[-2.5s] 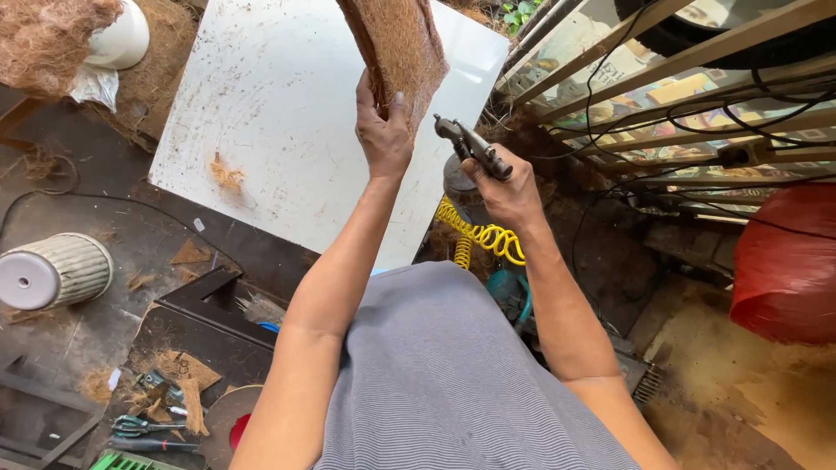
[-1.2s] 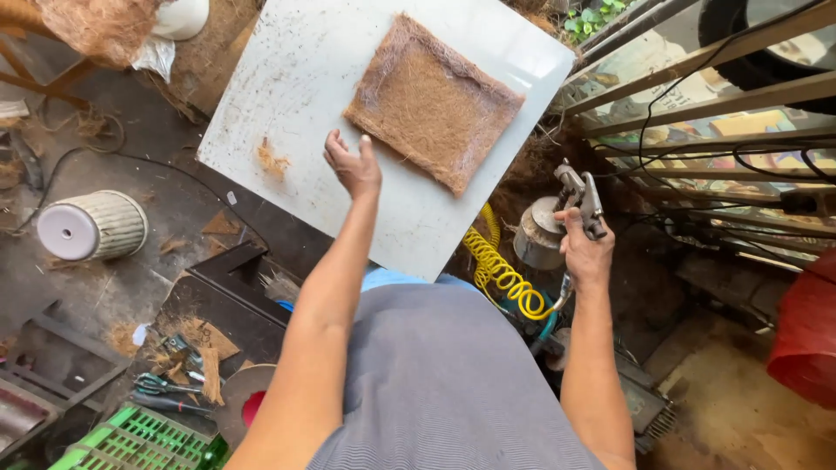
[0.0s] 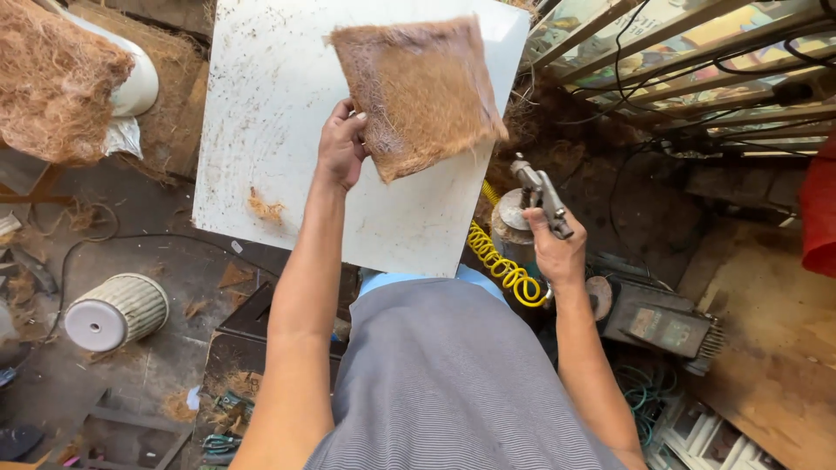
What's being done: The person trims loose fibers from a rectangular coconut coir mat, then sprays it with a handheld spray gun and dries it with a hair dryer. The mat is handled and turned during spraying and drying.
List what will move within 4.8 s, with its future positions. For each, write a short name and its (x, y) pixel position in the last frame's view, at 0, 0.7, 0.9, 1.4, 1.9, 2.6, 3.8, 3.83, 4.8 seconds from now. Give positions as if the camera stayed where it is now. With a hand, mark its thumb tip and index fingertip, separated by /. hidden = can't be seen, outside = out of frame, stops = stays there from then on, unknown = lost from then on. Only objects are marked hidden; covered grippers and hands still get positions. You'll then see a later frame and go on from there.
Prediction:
rectangular coconut coir mat: (418, 94) (366, 57) (363, 59) (357, 72) (350, 85) (337, 73) (356, 80) (356, 80) (387, 89)
metal spray gun with canister: (532, 205) (469, 178) (472, 163) (486, 133) (500, 103) (491, 152) (502, 171) (503, 169) (553, 137)
left hand: (364, 117)/(364, 100) (367, 121)/(348, 94) (365, 127)/(345, 101) (356, 142)/(337, 116) (349, 159)/(328, 130) (340, 126)/(314, 103) (327, 134)/(314, 125) (326, 134)/(314, 124) (328, 149)/(319, 139)
right hand: (530, 203)/(525, 210) (456, 177)/(469, 179) (461, 164)/(478, 171) (480, 121)/(495, 143) (488, 92)/(509, 106) (486, 157)/(498, 162) (503, 163)/(512, 181) (504, 161)/(512, 180) (553, 117)/(554, 143)

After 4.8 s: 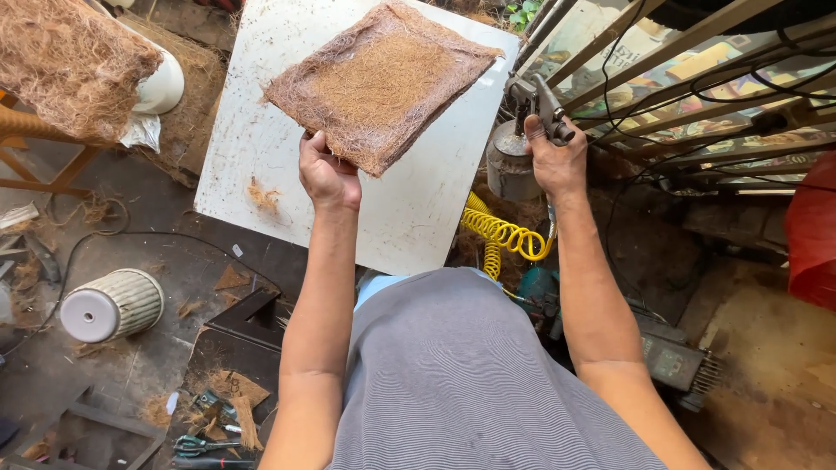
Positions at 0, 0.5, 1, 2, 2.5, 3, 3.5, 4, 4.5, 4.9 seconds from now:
metal spray gun with canister: (528, 131) (514, 143) (564, 186) (568, 202) (572, 196) (565, 196) (556, 198) stops
left hand: (324, 134)/(317, 125) (355, 138)/(342, 122) (478, 169)/(474, 138) (531, 191)/(522, 186) (528, 180)/(527, 147) (511, 178)/(518, 167) (499, 171)/(504, 173) (481, 156)/(497, 155) (508, 169)/(514, 168) (502, 171)/(511, 176)
right hand: (526, 111)/(530, 138) (519, 130)/(514, 148) (634, 201)/(579, 179) (643, 231)/(583, 205) (641, 230)/(582, 202) (635, 230)/(572, 205) (624, 231)/(564, 208) (635, 228)/(571, 204) stops

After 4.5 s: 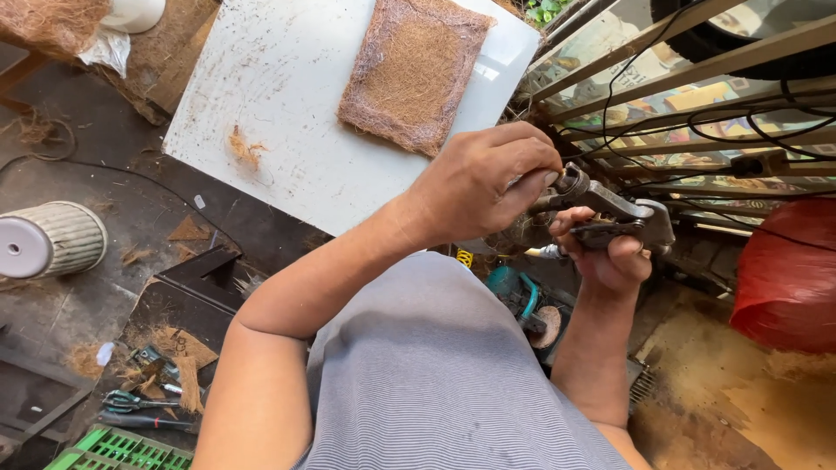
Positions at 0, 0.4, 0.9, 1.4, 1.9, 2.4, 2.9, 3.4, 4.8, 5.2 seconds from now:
rectangular coconut coir mat: (417, 69) (417, 69) (417, 69) (417, 69) (417, 69) (464, 41) (488, 42) (486, 36) (471, 6) outside
metal spray gun with canister: (567, 201) (568, 204) (562, 212) (546, 208) (527, 213) (496, 203) (501, 183) (535, 180) (490, 90) (510, 70)
left hand: (553, 170)/(558, 170) (541, 170)/(548, 178) (525, 175)/(534, 180) (419, 114)/(419, 96) (349, 106)/(336, 112) (409, 105)/(411, 102) (433, 103)/(435, 98) (427, 99)/(430, 95) (386, 78)/(382, 49) (378, 65)/(375, 23)
right hand: (636, 247)/(578, 215) (634, 249)/(575, 219) (636, 247)/(576, 220) (629, 240)/(571, 211) (556, 220)/(540, 208) (496, 205)/(493, 209) (502, 175)/(499, 192) (545, 164)/(536, 185) (487, 97)/(493, 100) (501, 67)/(513, 83)

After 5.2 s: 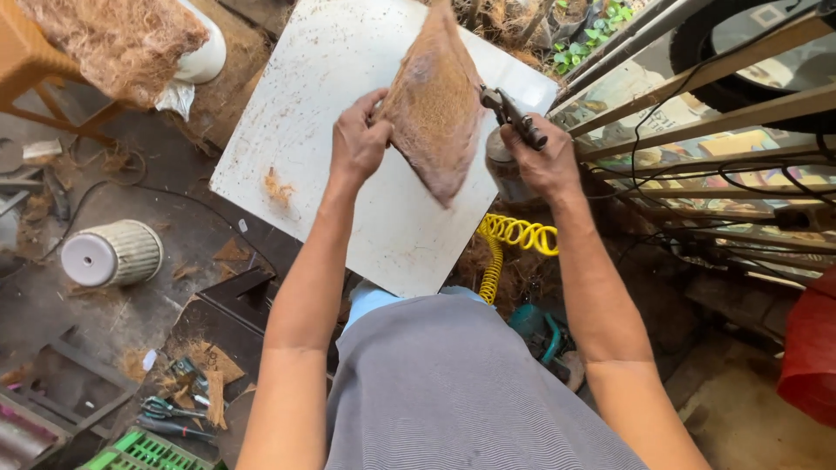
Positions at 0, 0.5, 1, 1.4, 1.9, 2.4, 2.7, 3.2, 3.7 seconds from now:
rectangular coconut coir mat: (432, 102) (429, 104) (439, 104) (440, 104) (428, 89) (420, 94) (421, 84) (422, 82) (440, 98)
metal spray gun with canister: (511, 134) (499, 135) (519, 119) (538, 109) (540, 137) (543, 149) (529, 176) (507, 202) (480, 189)
left hand: (384, 131)/(385, 94) (393, 80)/(404, 76) (404, 85)/(412, 74) (407, 87)/(412, 74) (364, 66)/(369, 55) (344, 89)/(343, 84) (344, 93)/(342, 91) (360, 98)/(359, 96) (398, 115)/(392, 100)
right hand: (500, 133)/(515, 145) (494, 143)/(498, 131) (511, 113)/(525, 131) (536, 93)/(543, 111) (542, 124)/(542, 138) (545, 136)/(546, 151) (531, 175)/(536, 189) (507, 214)/(507, 212) (477, 198)/(480, 196)

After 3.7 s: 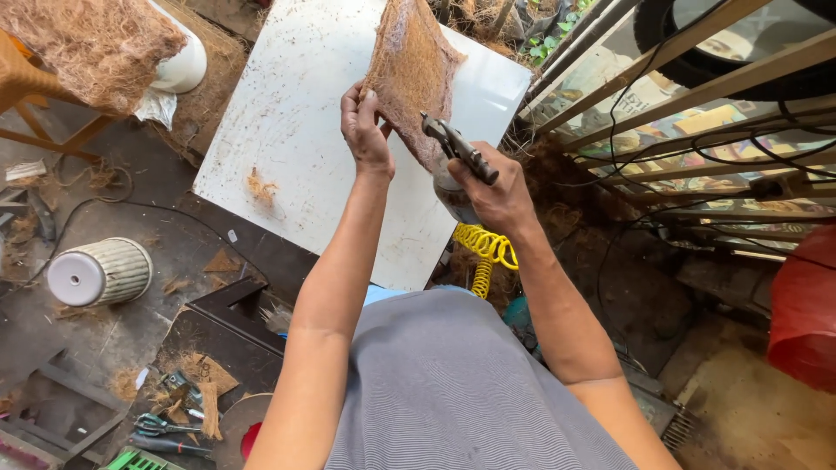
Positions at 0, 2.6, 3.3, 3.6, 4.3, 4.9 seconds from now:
rectangular coconut coir mat: (411, 76) (388, 153) (383, 146) (376, 132) (327, 92) (290, 133)
metal spray gun with canister: (457, 163) outside stops
black hair dryer: hidden hidden hidden (825, 80) (375, 156) (219, 200)
left hand: (372, 96)/(365, 82) (347, 210)/(343, 206) (357, 195)/(351, 192) (351, 193)/(336, 181) (300, 192)/(286, 173) (262, 213)/(246, 199)

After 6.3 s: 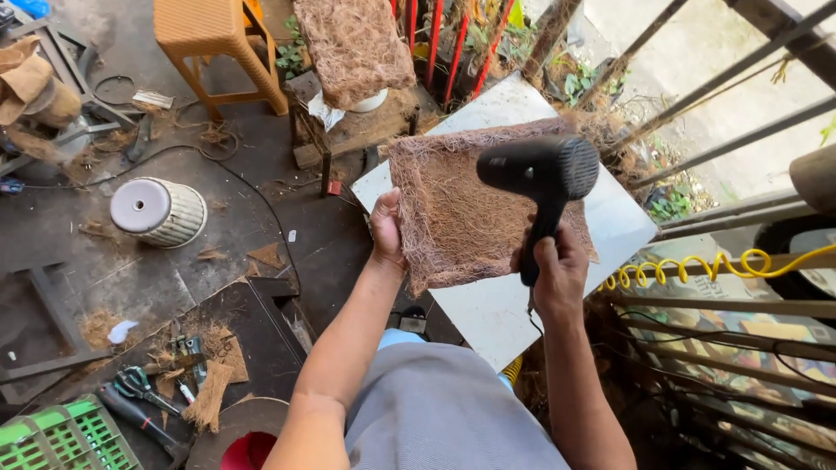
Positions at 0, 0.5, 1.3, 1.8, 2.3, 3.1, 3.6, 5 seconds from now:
rectangular coconut coir mat: (486, 205) (484, 207) (485, 218) (481, 223) (488, 225) (485, 221) (481, 220) (435, 166)
black hair dryer: (541, 175) (627, 164) (597, 164) (572, 167) (544, 176) (501, 181) (494, 177) (452, 208)
left hand: (402, 195)/(414, 179) (395, 194)/(400, 181) (407, 198)/(409, 187) (423, 197)/(418, 194) (403, 202)/(410, 200) (411, 197)/(428, 193) (407, 199)/(426, 193) (366, 175)/(383, 157)
right hand: (542, 235)/(530, 218) (618, 219)/(596, 204) (595, 221)/(572, 206) (570, 226)/(552, 211) (538, 234)/(531, 216) (507, 247)/(499, 221) (497, 241)/(493, 218) (469, 267)/(466, 251)

